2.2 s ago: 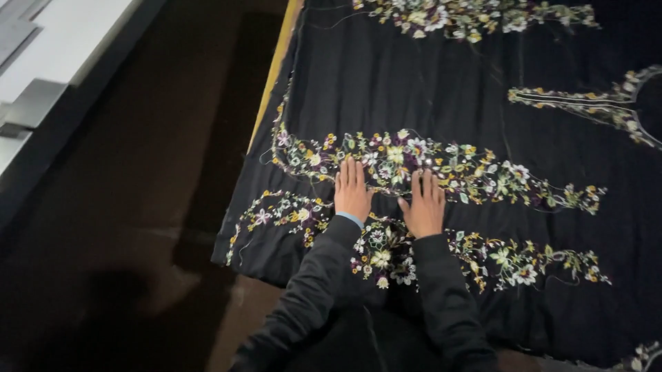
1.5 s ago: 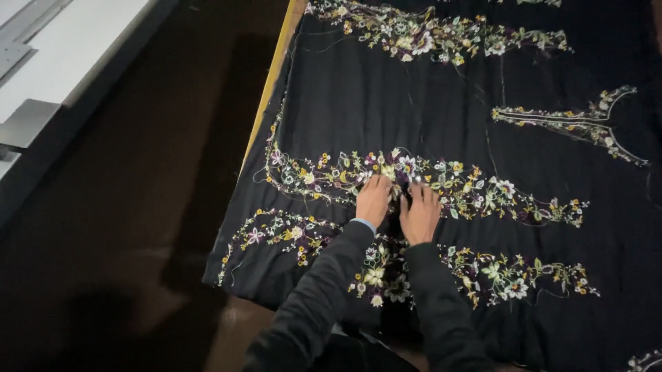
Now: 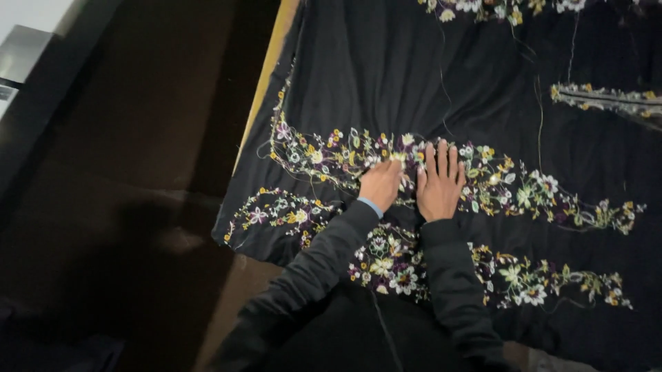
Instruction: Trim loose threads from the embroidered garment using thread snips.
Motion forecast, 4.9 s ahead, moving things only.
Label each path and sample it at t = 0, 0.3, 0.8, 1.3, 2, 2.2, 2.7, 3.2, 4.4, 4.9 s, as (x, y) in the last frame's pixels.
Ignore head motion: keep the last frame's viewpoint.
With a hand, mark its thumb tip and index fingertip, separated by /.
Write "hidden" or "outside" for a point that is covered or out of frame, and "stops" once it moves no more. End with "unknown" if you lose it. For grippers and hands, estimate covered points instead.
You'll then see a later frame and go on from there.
black floral embroidered garment: (454, 146) (459, 145) (460, 142) (449, 151) (453, 148) (453, 148) (453, 148) (453, 148) (461, 149) (481, 159)
left hand: (402, 172)/(396, 172) (402, 176)/(402, 177) (387, 175)/(385, 176) (385, 179)/(382, 171) (382, 169)/(377, 164) (391, 164)/(391, 163) (387, 168)/(385, 163) (382, 162)/(386, 163) (382, 149)/(380, 145) (394, 153)/(394, 153)
right hand: (422, 162)/(431, 145) (419, 164)/(436, 143) (417, 159)/(425, 138) (414, 167)/(421, 146) (423, 165)/(431, 147) (419, 169)/(428, 147) (418, 166)/(427, 145) (422, 163)/(430, 146) (419, 169)/(430, 149) (445, 175)/(461, 157)

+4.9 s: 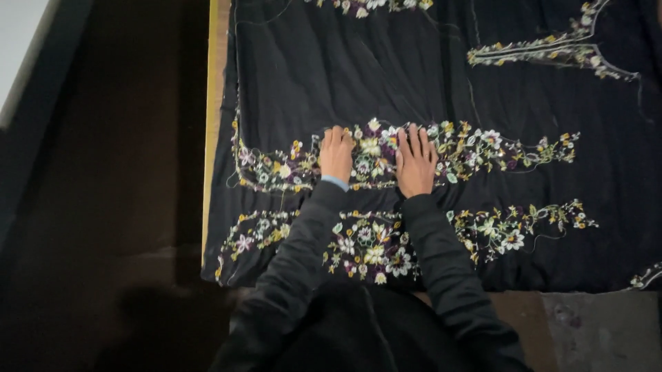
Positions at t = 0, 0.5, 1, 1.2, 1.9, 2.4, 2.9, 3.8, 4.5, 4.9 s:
left hand: (347, 142)/(346, 142) (328, 157)/(331, 155) (295, 150)/(290, 151) (325, 162)/(324, 160) (361, 149)/(362, 151) (371, 181)/(361, 169) (362, 166)/(358, 168) (317, 167)/(325, 182) (364, 165)/(365, 171) (357, 195)/(358, 201)

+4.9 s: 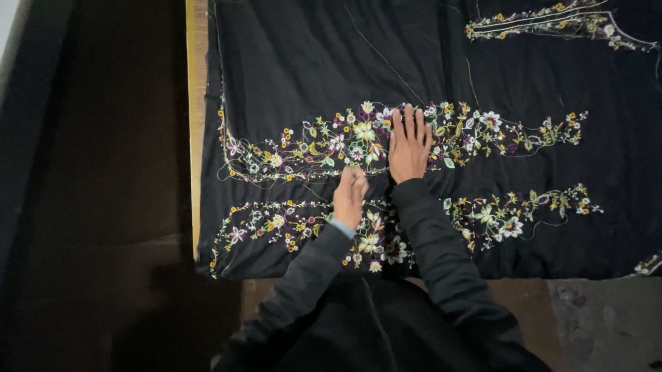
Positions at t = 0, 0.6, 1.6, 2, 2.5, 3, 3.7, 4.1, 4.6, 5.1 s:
black floral embroidered garment: (418, 105) (418, 105) (419, 109) (414, 104) (413, 114) (410, 116) (410, 108) (410, 108) (404, 112) (404, 112)
left hand: (358, 177)/(359, 183) (383, 171)/(377, 170) (355, 197)/(357, 200) (351, 178)/(352, 165) (367, 184)/(365, 179) (365, 184)/(362, 195) (353, 176)/(348, 186) (364, 177)/(360, 176) (365, 180)/(359, 186) (327, 190)/(323, 193)
right hand: (391, 122)/(404, 103) (395, 125)/(401, 108) (388, 134)/(390, 111) (391, 126)/(398, 108) (372, 166)/(372, 144) (368, 167)/(367, 144) (381, 149)/(387, 129) (373, 168)/(372, 148) stops

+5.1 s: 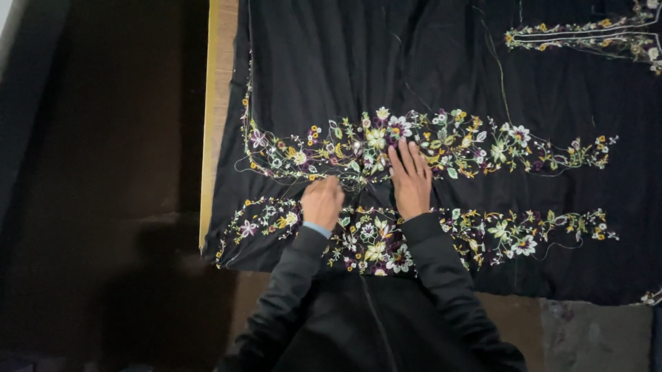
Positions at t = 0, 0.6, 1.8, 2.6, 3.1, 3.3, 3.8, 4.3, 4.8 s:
black floral embroidered garment: (431, 116) (447, 117) (447, 117) (447, 117) (425, 109) (427, 112) (444, 105) (433, 96) (436, 109)
left hand: (338, 187)/(334, 190) (361, 181)/(355, 179) (315, 165)/(310, 163) (375, 180)/(369, 176) (341, 180)/(338, 191) (333, 188)/(328, 195) (313, 175)/(311, 187) (326, 172)/(325, 174) (291, 184)/(290, 186)
right hand: (388, 165)/(392, 144) (400, 162)/(407, 147) (387, 169)/(392, 149) (400, 168)/(403, 150) (376, 170)/(381, 148) (380, 169)/(385, 149) (408, 158)/(410, 137) (348, 175)/(347, 147) (341, 181)/(340, 155)

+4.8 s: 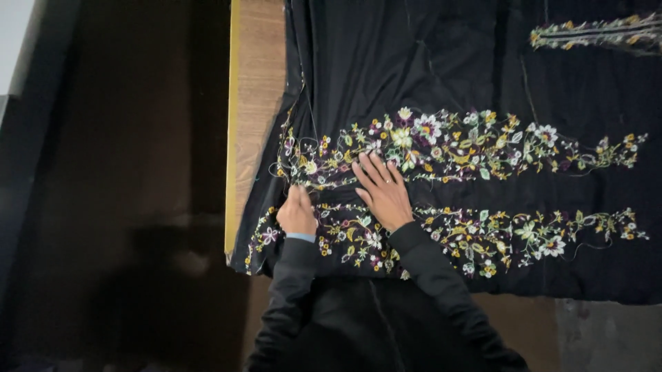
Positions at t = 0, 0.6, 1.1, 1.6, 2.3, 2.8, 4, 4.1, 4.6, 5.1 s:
black floral embroidered garment: (461, 117) (465, 130) (452, 119) (486, 113) (477, 120) (471, 124) (482, 128) stops
left hand: (303, 188)/(302, 190) (343, 197)/(348, 201) (323, 184)/(320, 186) (316, 117)/(309, 99) (291, 131)/(279, 114) (289, 168)/(281, 156) (311, 173)/(308, 149) (311, 173)/(308, 150) (324, 173)/(307, 149) (320, 172)/(313, 153)
right hand: (356, 185)/(355, 160) (361, 193)/(358, 173) (330, 165)/(318, 159) (324, 155)/(318, 158) (379, 169)/(372, 167) (364, 192)/(372, 193) (398, 201)/(395, 212) (407, 196)/(404, 206) (371, 185)/(387, 204) (375, 182)/(379, 173)

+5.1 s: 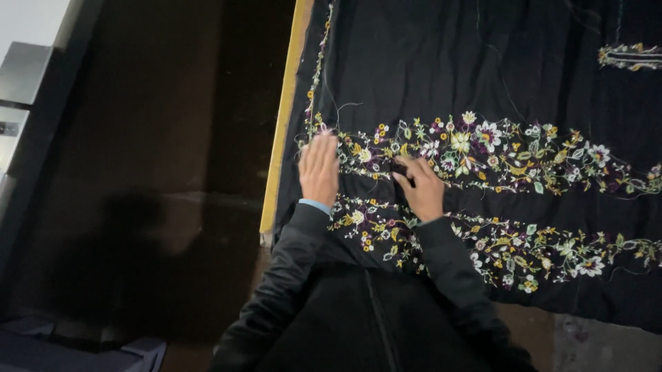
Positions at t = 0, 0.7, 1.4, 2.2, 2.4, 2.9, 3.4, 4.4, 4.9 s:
left hand: (341, 157)/(338, 137) (373, 178)/(371, 148) (373, 180)/(369, 149) (372, 182)/(366, 152) (372, 182)/(368, 154) (382, 188)/(385, 160) (386, 194)/(384, 162) (390, 180)/(384, 146) (385, 178)/(388, 144)
right hand: (394, 174)/(400, 165) (387, 171)/(394, 175) (398, 171)/(404, 178) (420, 182)/(422, 185) (404, 185)/(408, 185) (394, 188)/(402, 191) (416, 186)/(422, 194) (397, 175)/(401, 172) (387, 176)/(395, 178)

